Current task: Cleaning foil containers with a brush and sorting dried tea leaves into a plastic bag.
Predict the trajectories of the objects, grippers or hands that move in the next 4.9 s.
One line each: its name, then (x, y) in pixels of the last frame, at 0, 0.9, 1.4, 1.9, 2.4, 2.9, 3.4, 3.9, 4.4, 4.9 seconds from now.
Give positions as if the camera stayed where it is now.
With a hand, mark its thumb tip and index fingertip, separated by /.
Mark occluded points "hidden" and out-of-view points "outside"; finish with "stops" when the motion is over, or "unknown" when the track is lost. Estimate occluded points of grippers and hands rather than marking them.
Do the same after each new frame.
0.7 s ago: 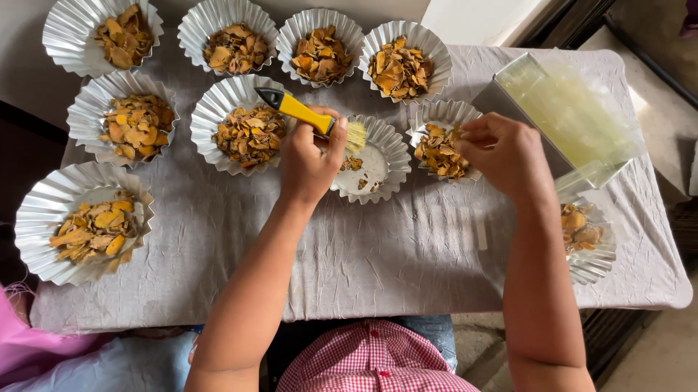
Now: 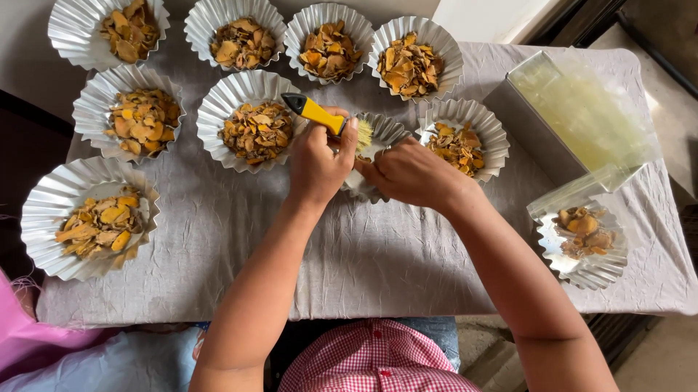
yellow-handled brush: (324, 118) (312, 116) (286, 112) (285, 112) (299, 118) (309, 114) (306, 115) (307, 114) (299, 113) (306, 114)
left hand: (355, 123)/(347, 118) (342, 117)/(336, 116) (324, 108)/(317, 111) (317, 107)/(315, 107) (342, 118)/(339, 116) (345, 117)/(340, 114) (337, 112)/(330, 107) (336, 114)/(327, 108) (330, 111)/(323, 107) (342, 115)/(335, 111)
right hand: (361, 167)/(379, 190) (369, 173)/(364, 161) (352, 164)/(351, 159) (350, 163)/(347, 159) (388, 139)/(382, 132) (453, 149)/(452, 138) (378, 176)/(370, 166) (350, 168)/(354, 158) (349, 159)/(354, 154) (436, 138)/(440, 128)

